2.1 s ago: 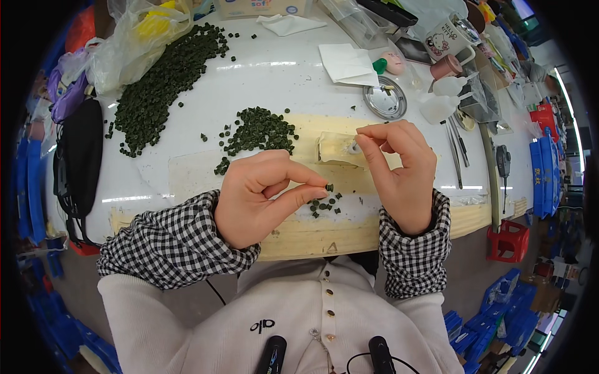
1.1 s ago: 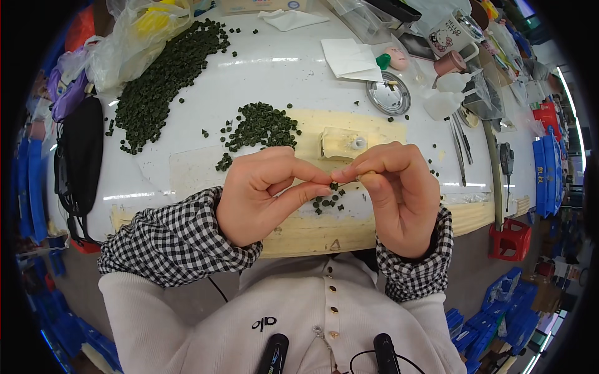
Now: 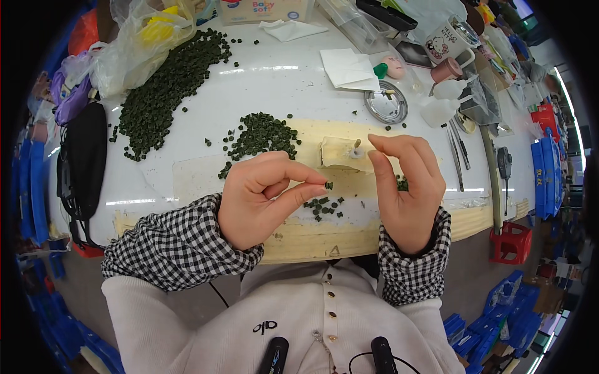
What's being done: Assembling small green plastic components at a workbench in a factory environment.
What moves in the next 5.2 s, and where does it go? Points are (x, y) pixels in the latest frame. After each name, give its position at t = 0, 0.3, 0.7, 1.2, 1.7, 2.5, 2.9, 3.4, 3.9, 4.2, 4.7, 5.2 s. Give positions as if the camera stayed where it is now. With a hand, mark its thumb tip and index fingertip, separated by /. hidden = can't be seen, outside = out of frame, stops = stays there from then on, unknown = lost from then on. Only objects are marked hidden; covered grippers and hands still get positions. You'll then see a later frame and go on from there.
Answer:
small green plastic cap: hidden hidden hidden hidden hidden hidden hidden (377, 199) (360, 202) (354, 204) (343, 201) (336, 202)
left hand: (313, 195)/(316, 183) (311, 191)/(314, 179) (310, 193)/(318, 182) (311, 194)/(319, 183) (311, 195)/(316, 183) (313, 201)/(326, 192) (323, 195)/(330, 205) (321, 187)/(340, 192) (316, 190)/(333, 190) (313, 189)/(329, 182) (317, 193)/(329, 195) (325, 195)/(328, 202)
right hand: (375, 156)/(377, 142) (347, 203)/(339, 182) (343, 208)/(332, 187) (343, 211)/(332, 190) (343, 212)/(333, 189) (407, 172)/(411, 174) (391, 195)/(384, 189) (385, 201)/(373, 188) (362, 211)/(362, 195) (353, 214)/(354, 196) (345, 208)/(344, 193) (339, 208)/(339, 193)

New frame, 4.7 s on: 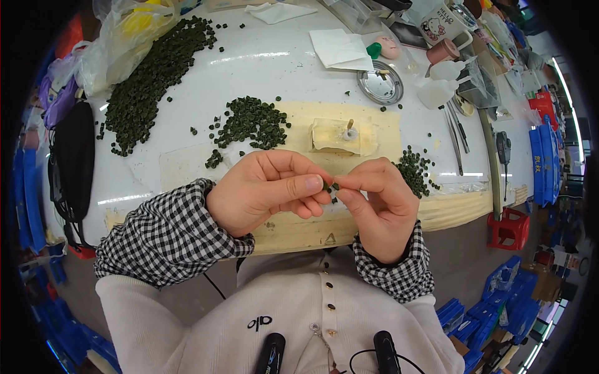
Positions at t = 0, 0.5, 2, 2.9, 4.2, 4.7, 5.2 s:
wooden-handled glue needle: (350, 125) (350, 125) (350, 125) (350, 125) (354, 168) (346, 168) (352, 126)
small green plastic cap: (337, 187) (330, 188) (328, 178) (327, 184) (328, 176) (326, 176) (327, 196)
small green plastic body: (324, 183) (327, 187) (324, 179) (324, 184) (325, 177) (323, 177) (325, 197)
left hand: (310, 178)/(323, 180) (318, 180)/(321, 188) (308, 185)/(318, 174) (308, 190)/(317, 180) (309, 182)/(316, 170) (309, 183)/(319, 170) (309, 200)/(317, 192)
right hand: (340, 194)/(339, 178) (333, 194)/(333, 178) (333, 204)/(327, 179) (337, 207)/(326, 184) (366, 161)/(363, 153) (364, 162)/(361, 154) (364, 124)/(371, 120)

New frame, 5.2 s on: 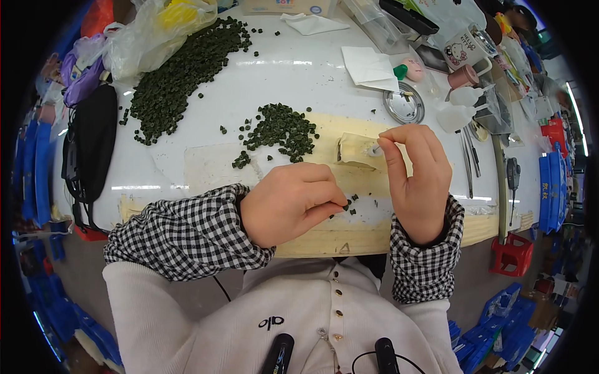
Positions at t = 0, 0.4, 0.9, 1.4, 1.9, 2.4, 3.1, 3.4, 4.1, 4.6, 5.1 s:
handful of green plastic pieces: (264, 133) (264, 133) (264, 133) (270, 127) (248, 121) (226, 116) (231, 119) (221, 125) (226, 148) (220, 147) (215, 154)
left hand: (330, 208)/(339, 201) (323, 194)/(336, 192) (279, 185)/(249, 107) (281, 141)/(261, 117) (278, 125)/(255, 123) (230, 91)/(233, 110) (239, 98)/(254, 102) (224, 106)/(243, 103) (241, 112)/(259, 114) (224, 114)/(236, 131) (218, 121)/(231, 137)
right hand: (389, 143)/(396, 139) (409, 165)/(416, 147) (430, 188)/(429, 179) (427, 193)/(428, 184) (425, 199)/(426, 190) (421, 200)/(422, 192) (298, 249)/(282, 231) (290, 244)/(274, 220) (300, 200)/(279, 175) (322, 223)/(311, 201) (296, 207)/(282, 188)

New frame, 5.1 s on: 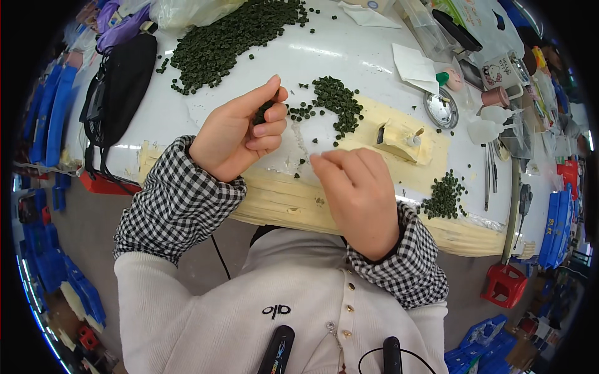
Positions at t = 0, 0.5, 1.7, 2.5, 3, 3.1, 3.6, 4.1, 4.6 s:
handful of green plastic pieces: (263, 111) hidden (353, 148) (348, 157) (348, 155) (347, 154) (347, 156) (348, 158) (344, 153)
small green plastic cap: hidden hidden hidden (431, 183) (408, 184) (407, 184) (402, 183) (391, 177) (393, 174)
small green plastic body: hidden hidden (383, 157) (386, 163) (388, 167) (389, 167) (389, 171) stops
left hand: (273, 80)/(282, 98) (303, 122)/(322, 121) (372, 152)/(384, 155) (380, 160)/(389, 174) (379, 159)/(386, 171) (378, 159)/(385, 169) (382, 167)/(386, 172) (382, 170)/(386, 172) (381, 168)/(389, 165)
right hand: (332, 181)/(322, 159) (360, 183)/(359, 150) (436, 191)/(441, 185) (436, 192)/(441, 184) (411, 188)/(405, 175) (410, 191)/(406, 176) (398, 193)/(403, 176) (391, 186)/(398, 176) (403, 177)/(396, 169)

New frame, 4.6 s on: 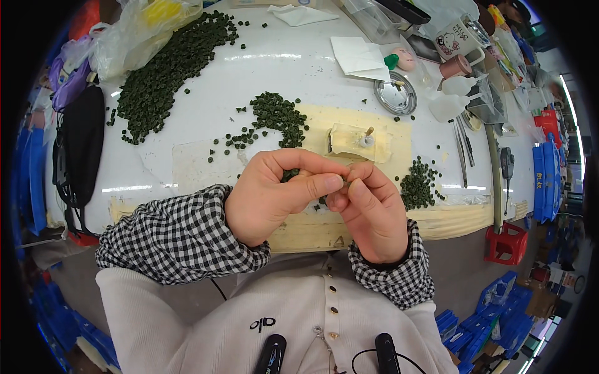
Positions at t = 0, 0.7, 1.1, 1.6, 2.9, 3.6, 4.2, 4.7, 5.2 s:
wooden-handled glue needle: (369, 133) (369, 133) (369, 133) (369, 133) (369, 133) (369, 133) (370, 131) (378, 171) (366, 171)
handful of green plastic pieces: (290, 175) (288, 179) (286, 179) (281, 170) (275, 177) (277, 180) (278, 169) (273, 178) (274, 178)
small green plastic cap: (346, 184) (349, 183) (348, 183) (341, 172) (343, 170) (342, 175) (342, 165) (342, 171) (342, 174)
small green plastic body: (343, 182) (346, 183) (345, 183) (338, 172) (339, 170) (339, 175) (339, 165) (339, 171) (339, 174)
left hand: (332, 182)/(341, 174) (334, 185)/(344, 175) (331, 186)/(343, 178) (325, 177)/(336, 167) (324, 182)/(335, 166) (325, 185)/(334, 172) (326, 177)/(334, 162) (323, 184)/(334, 167) (324, 183)/(333, 170)
right hand: (357, 185)/(349, 178) (358, 177)/(349, 177) (354, 187)/(349, 178) (344, 195)/(345, 168) (351, 195)/(347, 167) (355, 197)/(346, 172) (378, 134)/(384, 122) (384, 167)/(392, 156) (373, 173)/(380, 162)

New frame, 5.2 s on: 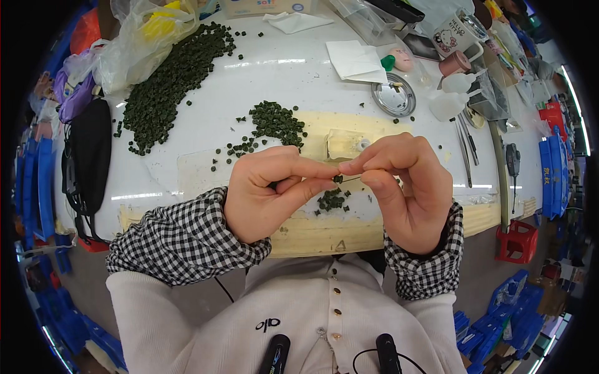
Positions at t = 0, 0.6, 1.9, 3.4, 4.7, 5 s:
wooden-handled glue needle: (358, 176) (394, 156) (354, 174) (368, 137) stops
handful of green plastic pieces: (273, 185) (277, 180) (278, 178) (274, 174) (298, 180) (302, 189)
small green plastic cap: (340, 179) (338, 176) (338, 175) (334, 166) hidden hidden
small green plastic body: (336, 179) (336, 176) (335, 175) (331, 166) hidden hidden
left hand: (322, 189)/(330, 175) (322, 189)/(331, 173) (324, 187)/(334, 166) (319, 178)/(328, 162) (316, 148)/(336, 157) (316, 162)/(340, 175)
right hand: (366, 178)/(374, 166) (396, 149)/(399, 146) (355, 170)/(365, 159) (354, 196)/(345, 167) (402, 185)/(407, 184) (404, 181)/(411, 181)

